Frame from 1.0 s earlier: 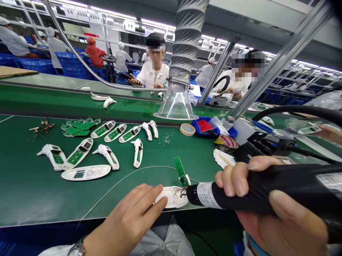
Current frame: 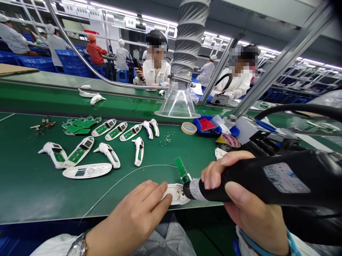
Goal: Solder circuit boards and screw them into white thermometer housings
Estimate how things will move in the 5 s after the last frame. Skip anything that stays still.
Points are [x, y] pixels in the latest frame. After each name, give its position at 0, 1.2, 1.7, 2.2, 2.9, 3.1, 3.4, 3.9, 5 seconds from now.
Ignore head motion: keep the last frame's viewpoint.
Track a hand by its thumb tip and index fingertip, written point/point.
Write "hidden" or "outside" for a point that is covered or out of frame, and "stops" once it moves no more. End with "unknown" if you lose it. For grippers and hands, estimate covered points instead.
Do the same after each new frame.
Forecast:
black electric screwdriver: [254, 181] [272, 207] [220, 181] [219, 184] stops
white thermometer housing with circuit board: [172, 195] [165, 188] [162, 188] [157, 196] [156, 195] [157, 194] [159, 195] [155, 200] [161, 201]
left hand: [160, 203]/[173, 197] [151, 196]/[152, 191] [153, 196]/[156, 199] [150, 207]/[166, 200] [161, 182]/[163, 180] [163, 180]/[167, 182] [157, 195]/[159, 179] [157, 184]/[160, 182] [161, 183]/[162, 190]
right hand: [228, 178]/[226, 164] [240, 214]/[245, 194] [216, 184]/[207, 173] [169, 194]/[164, 182] [163, 209]/[163, 191] [163, 209]/[166, 190] [164, 209]/[165, 192] [161, 209]/[161, 197] [169, 204]/[163, 196]

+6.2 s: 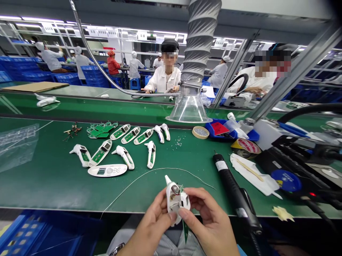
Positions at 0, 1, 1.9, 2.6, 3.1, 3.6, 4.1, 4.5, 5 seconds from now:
black electric screwdriver: [235, 191] [235, 191] [235, 191] [235, 191] [235, 191] [235, 191] [235, 191] [234, 191] [287, 150]
white thermometer housing with circuit board: [174, 203] [173, 204] [172, 212] [171, 215] [163, 199] [168, 200] [164, 200] [165, 189] [176, 171]
left hand: [177, 208]/[177, 186] [173, 224]/[176, 188] [182, 234]/[184, 196] [181, 216]/[182, 200] [170, 197]/[174, 192] [175, 203]/[178, 194] [172, 197]/[174, 191] [173, 185]/[174, 182] [183, 168]/[183, 168]
right hand: [181, 206]/[183, 192] [176, 204]/[177, 194] [176, 203]/[174, 191] [174, 200]/[172, 190] [167, 217]/[166, 226] [168, 219]/[163, 223] [236, 200]/[232, 195] [243, 186]/[220, 184] [275, 139]/[292, 134]

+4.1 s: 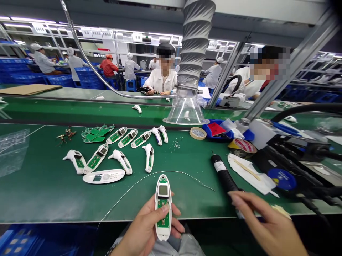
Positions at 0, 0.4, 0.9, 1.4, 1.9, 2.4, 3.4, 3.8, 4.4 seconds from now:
black electric screwdriver: [231, 190] [233, 192] [283, 150] [227, 124] [237, 125] [246, 160] [242, 162] [235, 164] [253, 170]
white thermometer housing with circuit board: [163, 206] [164, 194] [175, 175] [177, 168] [173, 163] [175, 162] [168, 162] [167, 161] [175, 165]
left hand: [171, 203]/[173, 196] [172, 190]/[173, 186] [182, 171]/[182, 171] [187, 164]/[183, 167] [179, 158]/[179, 159] [180, 159]/[182, 157] [174, 159]/[175, 158] [173, 159]/[174, 159] [182, 164]/[184, 162]
right hand: [235, 202]/[231, 197] [241, 187]/[218, 186] [271, 140]/[287, 136] [220, 116]/[224, 117] [233, 117]/[240, 118] [244, 152]/[244, 150] [234, 156]/[237, 154] [229, 159]/[232, 156] [259, 166]/[254, 162]

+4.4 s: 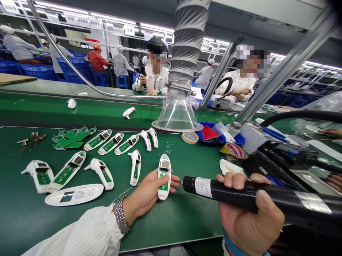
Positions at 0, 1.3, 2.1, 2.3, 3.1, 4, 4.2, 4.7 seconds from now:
black electric screwdriver: [256, 198] [257, 204] [255, 210] [254, 210] [254, 211] [259, 222] [258, 221] [260, 217]
left hand: [172, 175]/[174, 172] [171, 175]/[172, 176] [172, 176]/[172, 175] [175, 176]/[173, 174] [180, 182]/[174, 183] [171, 175]/[173, 173] [171, 176]/[173, 172] [174, 178]/[174, 178]
right hand: [262, 191]/[253, 181] [265, 200]/[258, 187] [250, 200]/[251, 189] [250, 201]/[250, 190] [254, 209]/[253, 193] [260, 220]/[261, 203] [260, 220]/[261, 204] [259, 208]/[256, 196]

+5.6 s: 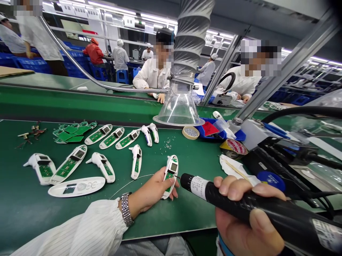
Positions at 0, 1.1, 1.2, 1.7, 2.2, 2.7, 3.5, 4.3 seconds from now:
black electric screwdriver: [254, 209] [258, 216] [257, 215] [233, 183] [243, 192] [254, 206] [260, 212] [270, 201]
white thermometer housing with circuit board: [170, 177] [169, 177] [169, 177] [157, 164] [158, 166] [160, 169] [162, 171] [165, 172]
left hand: [180, 177]/[176, 179] [181, 177]/[176, 180] [179, 175]/[174, 178] [164, 162]/[163, 161] [169, 166]/[165, 164] [171, 170]/[170, 166] [173, 174]/[170, 167] [180, 179]/[175, 170]
right hand: [262, 208]/[260, 193] [235, 202]/[245, 195] [240, 203]/[248, 194] [214, 172]/[226, 168] [237, 183]/[244, 176] [259, 203]/[257, 188] [269, 212]/[267, 195] [286, 194]/[267, 184]

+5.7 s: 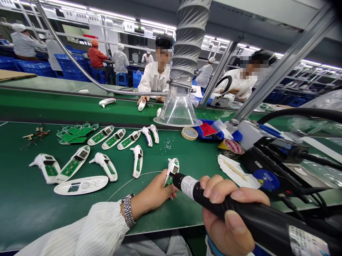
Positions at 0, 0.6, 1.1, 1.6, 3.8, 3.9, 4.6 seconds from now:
black electric screwdriver: [248, 217] [256, 224] [256, 222] [256, 229] [265, 227] stops
white thermometer housing with circuit board: [170, 176] [166, 173] [166, 174] [163, 173] [169, 179] [167, 177] [166, 174]
left hand: [177, 188]/[176, 181] [177, 175]/[175, 173] [180, 181]/[176, 172] [178, 178]/[174, 171] [183, 180]/[179, 178] [181, 176]/[178, 176] [181, 180]/[176, 174]
right hand: [229, 210]/[237, 199] [260, 227]/[262, 211] [253, 222]/[258, 207] [277, 245]/[276, 222] outside/[307, 235] outside/[304, 236] [302, 247]/[288, 221]

